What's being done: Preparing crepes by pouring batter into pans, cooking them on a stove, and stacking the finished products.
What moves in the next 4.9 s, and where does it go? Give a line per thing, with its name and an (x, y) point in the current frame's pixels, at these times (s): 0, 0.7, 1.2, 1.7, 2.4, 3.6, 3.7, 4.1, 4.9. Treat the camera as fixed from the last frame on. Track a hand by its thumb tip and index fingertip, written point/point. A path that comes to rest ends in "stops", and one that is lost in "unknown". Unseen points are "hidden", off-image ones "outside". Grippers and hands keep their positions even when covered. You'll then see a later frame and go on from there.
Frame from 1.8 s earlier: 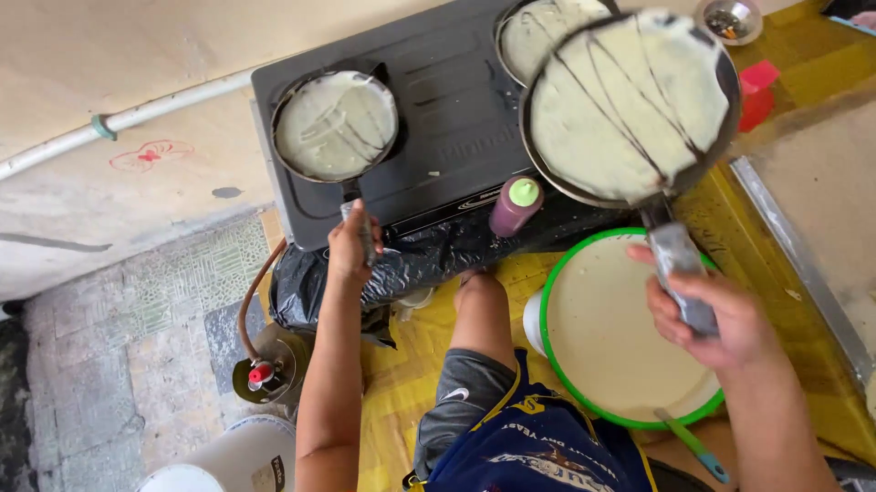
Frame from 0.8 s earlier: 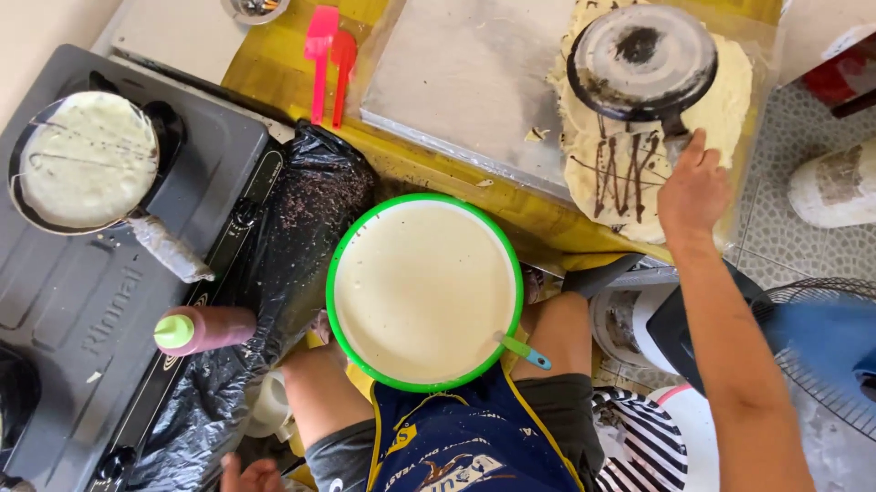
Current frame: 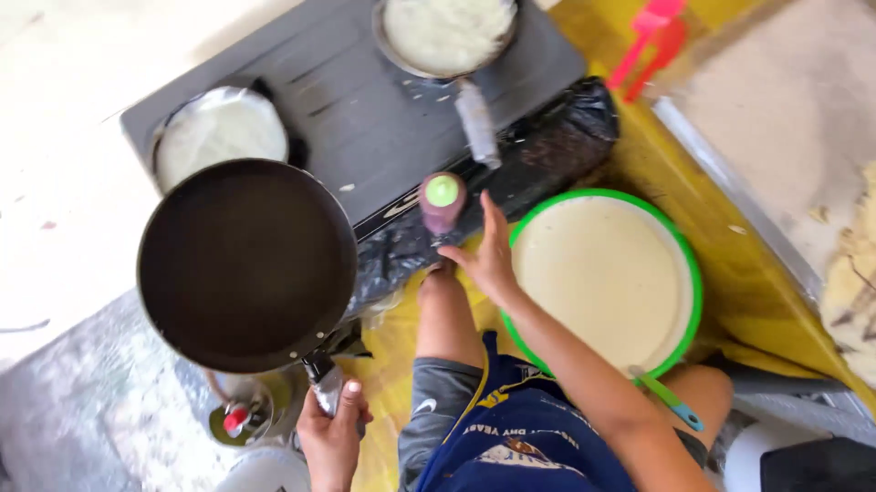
black frying pan with wrapped handle: (246, 264) (574, 306) (571, 292) (568, 291) (564, 289) (548, 230) (551, 235) (601, 199) (660, 301)
squeeze bottle with green cap: (441, 204) (623, 293) (666, 331) (400, 217) (411, 218) stops
ladle with green handle: (665, 396) (665, 396) (665, 396) (665, 396) hidden (675, 254) (672, 257) (672, 310) (737, 314)
left hand: (353, 382)/(352, 389) (537, 394)/(518, 399) (536, 383)/(518, 391) unknown
right hand: (441, 249)/(485, 196) (621, 340)/(639, 290) (637, 353)/(680, 316) (390, 247)/(416, 191) (703, 360)/(703, 362) (731, 334)/(733, 302) (735, 336)/(731, 304) (765, 400)/(748, 368) (764, 408)/(785, 379)

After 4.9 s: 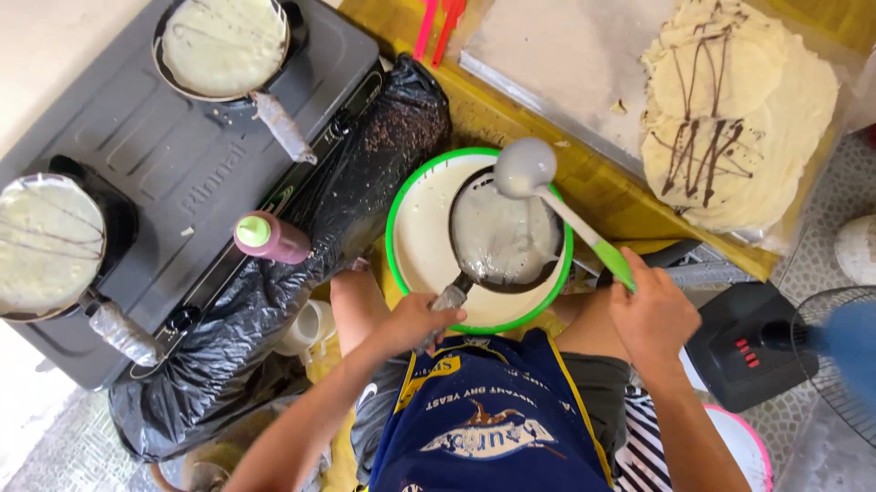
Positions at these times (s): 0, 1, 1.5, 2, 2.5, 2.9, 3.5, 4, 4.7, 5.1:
black frying pan with wrapped handle: (506, 230) (503, 216) (473, 221) (462, 228) (425, 243) (289, 56) (229, 42) stops
black frying pan with wrapped handle: (222, 44) (222, 44) (222, 44) (222, 44) (222, 44) outside (622, 124) (725, 83) (691, 25) (271, 164)
ladle with green handle: (568, 216) (545, 209) (553, 273) (547, 300) (557, 307) (566, 314) stops
chocolate-striped crepe: (223, 42) (223, 42) (223, 42) (223, 42) (223, 42) outside (621, 126) hidden hidden (712, 91)
chocolate-striped crepe: hidden hidden hidden hidden (425, 245) (289, 58) (228, 46) stops
left hand: (465, 316)/(450, 324) (467, 320)/(453, 325) (403, 299)/(383, 309) (421, 304)/(399, 308) (436, 337)/(425, 347) (340, 146)/(352, 165) (239, 140)/(315, 135) (412, 274)/(445, 307) (471, 305)/(457, 325) (408, 295)/(399, 286)
right hand: (623, 286)/(627, 255) (622, 272)/(615, 247) (598, 310)/(586, 291) (576, 320)/(557, 298) (399, 185)/(398, 167) (350, 44)/(327, 60) (653, 238)/(634, 233) (748, 196)/(773, 147) (762, 130)/(771, 74) (405, 255)/(396, 291)

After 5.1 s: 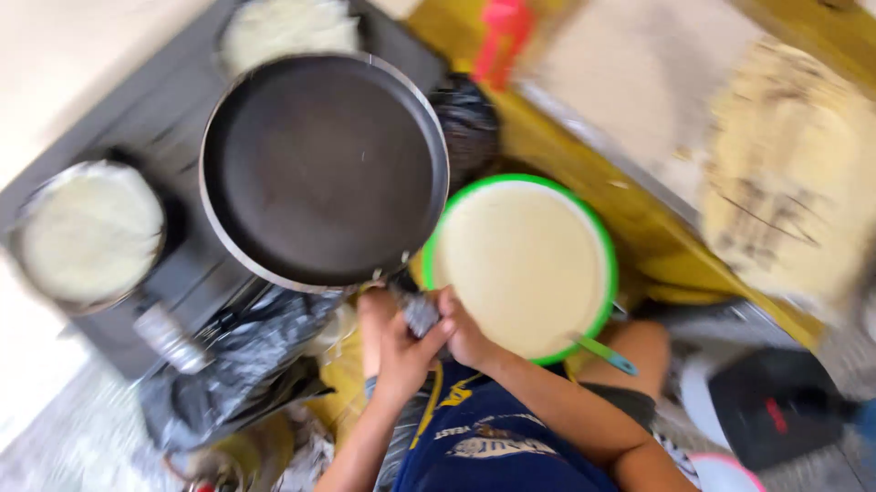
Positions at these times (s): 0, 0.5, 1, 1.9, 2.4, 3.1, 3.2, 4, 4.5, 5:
black frying pan with wrapped handle: (324, 171) (235, 307) (506, 292) (155, 327) (443, 264) (489, 236) (489, 231) (478, 226) (537, 237) (562, 269)
squeeze bottle with green cap: (327, 242) (344, 236) (540, 291) (325, 244) (334, 234) stops
ladle with green handle: (604, 354) (604, 354) (604, 354) (604, 354) (580, 340) (625, 286) (603, 286) (560, 228) (574, 266) (624, 268)
left hand: (450, 321)/(440, 309) (326, 422)/(322, 443) (482, 380)/(473, 391) (332, 411)/(327, 421) (428, 391)/(406, 410) (441, 307)/(409, 316) (443, 302)/(418, 317) (451, 315)/(458, 337) (498, 305)/(494, 332) (507, 342)/(488, 356)
right hand: (447, 276)/(432, 310) (331, 256)/(366, 203) (549, 324)/(558, 272) (325, 272)/(339, 217) (584, 339)/(597, 336) (694, 322)/(701, 318) (673, 327)/(672, 305) (646, 302)/(638, 276) (656, 338)/(650, 311) (674, 342)/(684, 321)

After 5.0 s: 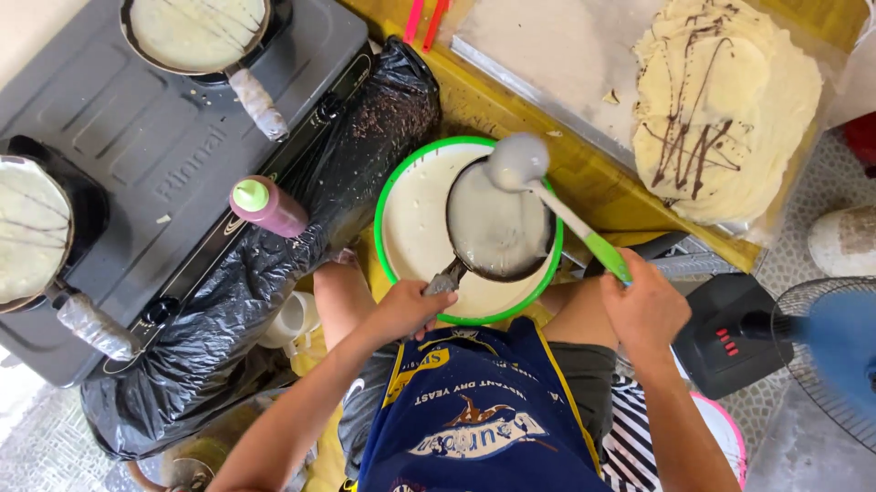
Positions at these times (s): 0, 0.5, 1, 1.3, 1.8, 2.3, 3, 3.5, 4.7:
black frying pan with wrapped handle: (27, 232) (27, 232) (27, 232) (27, 232) (27, 232) outside (444, 139) (754, 60) (156, 245)
black frying pan with wrapped handle: (501, 219) (500, 217) (486, 219) (466, 227) (470, 213) (442, 197) (42, 219) hidden hidden
ladle with green handle: (564, 213) (585, 210) (549, 272) (550, 283) (537, 297) (554, 309) stops
chocolate-striped crepe: (27, 232) (27, 232) (27, 232) (27, 232) (27, 232) outside (446, 136) hidden (696, 95)
left hand: (455, 297)/(440, 313) (450, 305)/(440, 321) (385, 290)/(374, 296) (388, 291)/(385, 296) (419, 294)/(404, 305) (362, 303)/(372, 318) (57, 312)/(117, 310) (278, 340)/(316, 353) (306, 344)/(312, 361)
right hand: (613, 276)/(620, 255) (634, 281)/(644, 258) (588, 300)/(583, 281) (585, 304)/(572, 286) (524, 311)/(555, 308) (51, 328)/(60, 335) (532, 249)/(493, 232) (730, 201)/(773, 161) (598, 114)/(602, 83)

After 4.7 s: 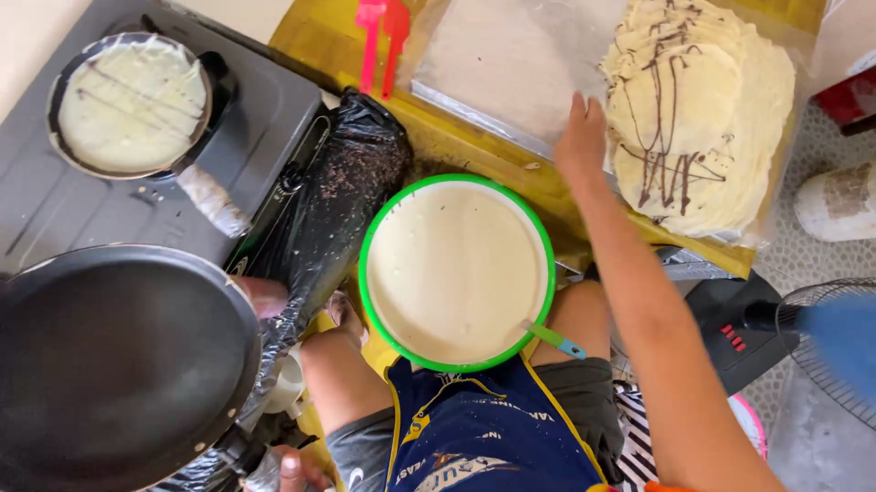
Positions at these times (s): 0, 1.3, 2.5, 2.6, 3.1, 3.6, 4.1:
black frying pan with wrapped handle: (120, 369) (338, 221) (415, 319) (429, 317) (412, 319) (17, 423) (311, 265)
squeeze bottle with green cap: (263, 297) (263, 297) (450, 322) (456, 295) (480, 315) (258, 291) (250, 296)
ladle with green handle: (553, 339) (553, 339) (553, 339) (553, 339) (553, 339) (553, 339) (536, 334)
left hand: (300, 438)/(310, 451) (411, 382)/(394, 378) (427, 414)/(425, 431) (440, 407)/(438, 422) (423, 418)/(425, 431) (236, 480)/(223, 490) (360, 412)/(339, 422)
right hand: (570, 132)/(569, 99) (655, 439)/(660, 424) (472, 346)/(454, 292) (480, 335)/(467, 283) (492, 350)/(483, 281) (258, 327)/(265, 262) (554, 330)/(564, 333)

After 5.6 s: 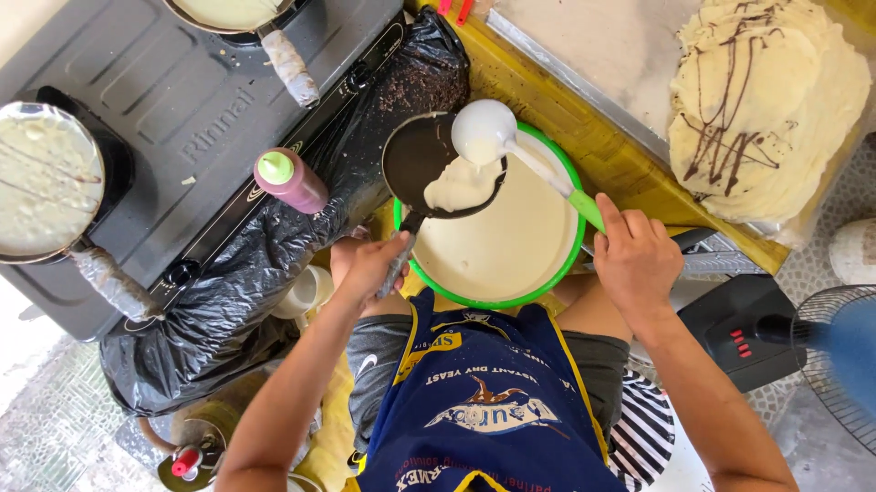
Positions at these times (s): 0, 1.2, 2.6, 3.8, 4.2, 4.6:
black frying pan with wrapped handle: (233, 14) (233, 14) (233, 14) outside (815, 70) (770, 71)
black frying pan with wrapped handle: (443, 165) (534, 201) (482, 182) outside outside outside
ladle with green handle: (537, 167) (578, 200) (566, 268) (582, 275) stops
chocolate-striped crepe: (233, 12) (233, 12) (233, 12) outside (814, 71) hidden
left hand: (407, 234)/(409, 257) (476, 268)/(458, 281) (415, 257)/(402, 259) (298, 48)/(313, 71) (381, 174)/(441, 202) (467, 242)/(485, 263)
right hand: (607, 232)/(601, 201) (619, 266)/(624, 239) (587, 284)/(574, 274) (596, 109)/(564, 101) (731, 217)/(734, 210) (782, 203)/(811, 159)

